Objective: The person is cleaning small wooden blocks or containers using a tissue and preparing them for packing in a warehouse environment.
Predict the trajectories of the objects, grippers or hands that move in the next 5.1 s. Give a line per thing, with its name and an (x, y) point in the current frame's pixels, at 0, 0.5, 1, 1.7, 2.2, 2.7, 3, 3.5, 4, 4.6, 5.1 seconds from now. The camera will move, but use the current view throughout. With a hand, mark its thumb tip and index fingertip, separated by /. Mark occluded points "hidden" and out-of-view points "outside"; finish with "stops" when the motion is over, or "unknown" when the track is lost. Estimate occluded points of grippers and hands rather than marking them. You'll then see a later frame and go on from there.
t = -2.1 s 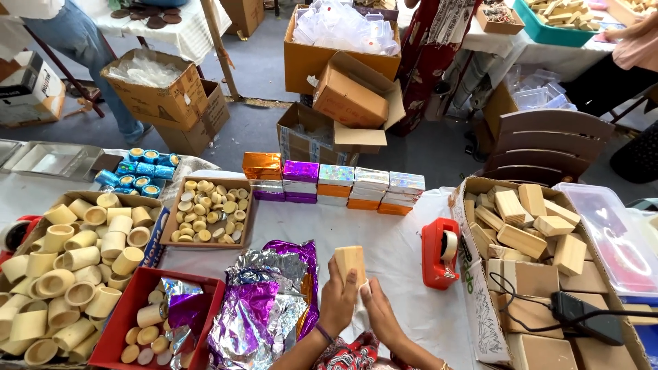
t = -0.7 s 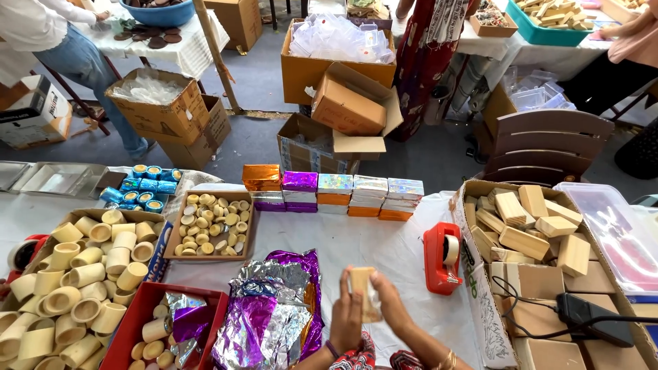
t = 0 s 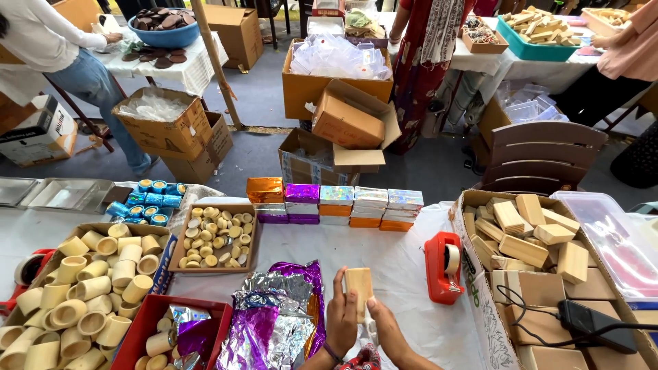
rectangular wooden block: (359, 291) (365, 295) (370, 304) (357, 287) (360, 292) (365, 304) (353, 288) (358, 289) stops
white tissue: (370, 324) (375, 317) (381, 307) (367, 327) (372, 322) (377, 312) (363, 334) (370, 330) (372, 334) (377, 327) (381, 312)

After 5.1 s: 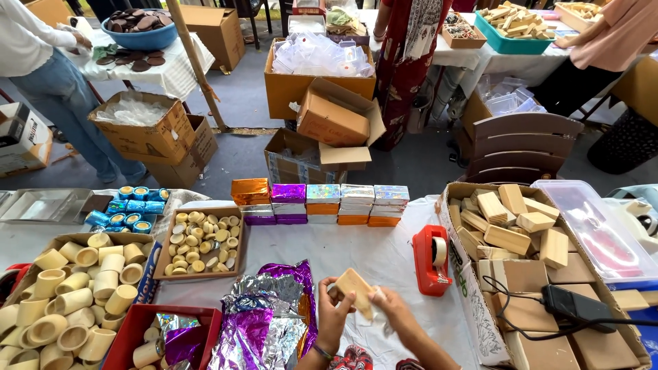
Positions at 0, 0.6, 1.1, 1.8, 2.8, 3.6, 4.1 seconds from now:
rectangular wooden block: (355, 291) (361, 298) (362, 298) (342, 280) (354, 297) (341, 282) (346, 289)
white tissue: (376, 307) (373, 290) (368, 277) (355, 303) (362, 289) (354, 293) (355, 288)
left hand: (352, 292)/(340, 276) (360, 296)/(361, 291) (355, 288)/(345, 272) (340, 277)/(333, 264) (346, 285)/(339, 270) (336, 279)/(344, 275) (339, 284)/(340, 274)
right hand: (371, 293)/(364, 297) (383, 278)/(370, 278) (370, 275)/(359, 278) (358, 290)/(350, 283) (364, 279)/(357, 277) (359, 289)/(356, 280) (354, 287)/(348, 281)

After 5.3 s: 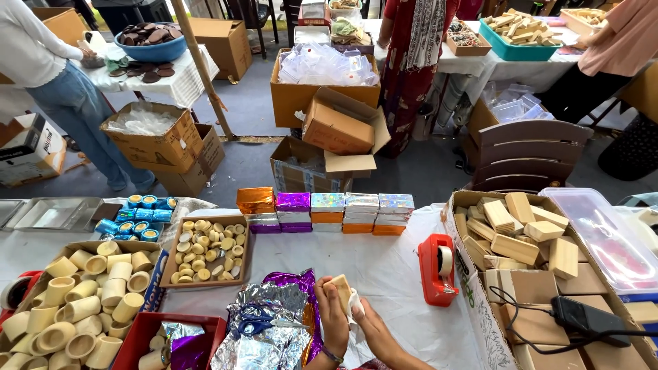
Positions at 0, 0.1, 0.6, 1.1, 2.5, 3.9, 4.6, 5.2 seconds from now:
rectangular wooden block: (340, 294) (349, 295) (354, 290) (352, 290) (363, 315) (368, 324) (363, 311) (344, 289)
white tissue: (355, 306) (357, 301) (363, 301) (364, 301) (366, 299) (365, 295) (370, 273) (357, 302)
left hand: (330, 287)/(337, 280) (337, 290)/(343, 283) (343, 285)/(349, 278) (342, 284)/(346, 277) (347, 291)/(355, 287) (346, 295)/(355, 293) (368, 309)/(357, 287) (337, 290)/(334, 270)
right hand: (358, 301)/(348, 297) (360, 296)/(349, 296) (365, 296)/(356, 290) (364, 292)/(354, 291) (369, 297)/(357, 292) (364, 291)/(355, 292) (368, 274)/(371, 270) (357, 305)/(362, 276)

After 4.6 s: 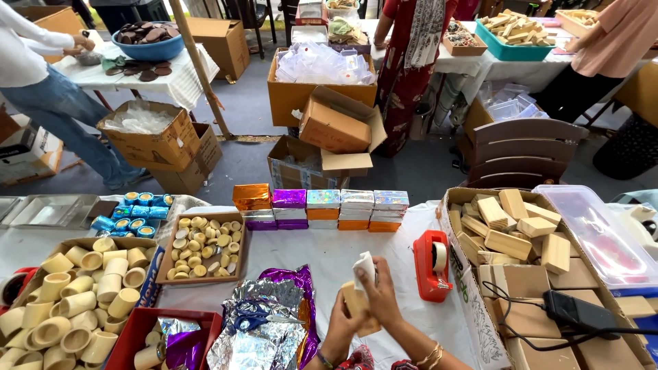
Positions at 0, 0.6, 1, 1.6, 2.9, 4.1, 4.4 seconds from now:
rectangular wooden block: (358, 307) (339, 285) (332, 278) (346, 288) (339, 282) (330, 282) (344, 294)
white tissue: (364, 269) (351, 298) (348, 296) (359, 286) (349, 275) (355, 291) (347, 277)
left hand: (363, 305)/(352, 284) (332, 285)/(329, 266) (331, 280)/(326, 263) (340, 287)/(336, 269) (336, 280)/(334, 264) (325, 279)/(324, 264) (335, 285)/(340, 271)
right hand: (362, 270)/(365, 266) (351, 301)/(357, 272) (351, 298)/(359, 267) (361, 277)/(353, 260) (348, 277)/(351, 250) (366, 283)/(373, 284) (349, 293)/(351, 283)

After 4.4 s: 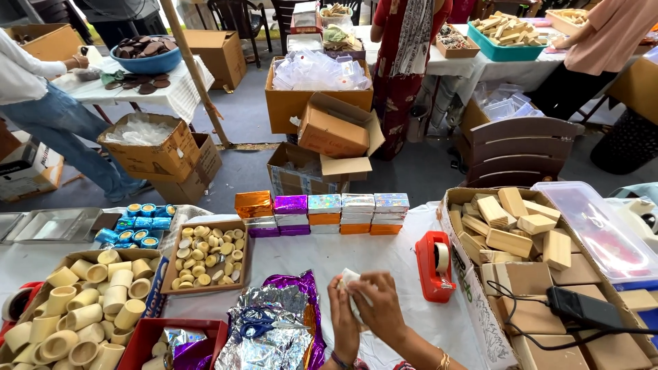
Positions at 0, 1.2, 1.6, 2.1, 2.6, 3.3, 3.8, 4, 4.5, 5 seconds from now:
rectangular wooden block: (347, 298) (350, 310) (360, 325) (359, 307) (362, 297) (359, 313) (369, 321) (384, 330) (368, 312) (357, 308)
white tissue: (350, 282) (351, 314) (356, 294) (380, 309) (384, 298) (389, 311) (383, 328) (379, 296) (369, 318) (365, 327)
left hand: (338, 290)/(343, 275) (329, 294)/(350, 289) (338, 299)/(358, 297) (341, 292)/(363, 286) (344, 284)/(366, 285) (340, 305)/(358, 299) (351, 307)/(372, 304) (362, 311)/(378, 304) (352, 301)/(369, 296) (339, 297)/(356, 291)
right hand: (352, 297)/(354, 287) (351, 314)/(349, 305) (362, 306)/(356, 297) (376, 325)/(372, 317) (383, 313)/(371, 307) (386, 329)/(371, 319) (393, 328)/(384, 320) (388, 312)/(380, 300) (385, 323)/(376, 314) (377, 326)/(369, 317)

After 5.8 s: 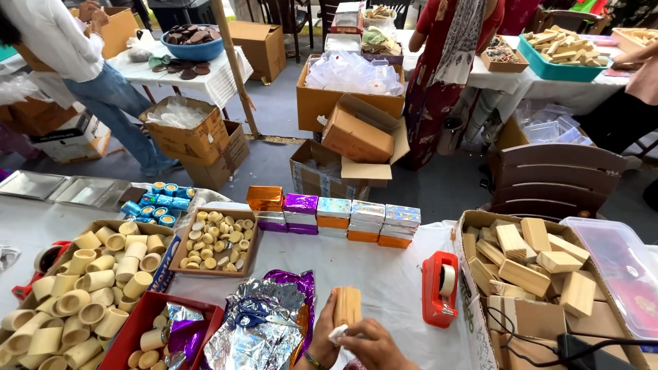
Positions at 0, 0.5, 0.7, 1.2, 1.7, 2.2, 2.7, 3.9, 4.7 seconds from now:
white tissue: (338, 333) (350, 312) (343, 306) (336, 328) (341, 320) (340, 297) (349, 292) (351, 307) (359, 282)
right hand: (350, 336)/(344, 328) (356, 327)/(349, 317) (355, 323)/(348, 312) (348, 333)/(340, 325) (352, 328)/(344, 322) (349, 316)/(341, 305) (353, 312)/(346, 300) (355, 320)/(352, 314) (355, 303)/(356, 296)

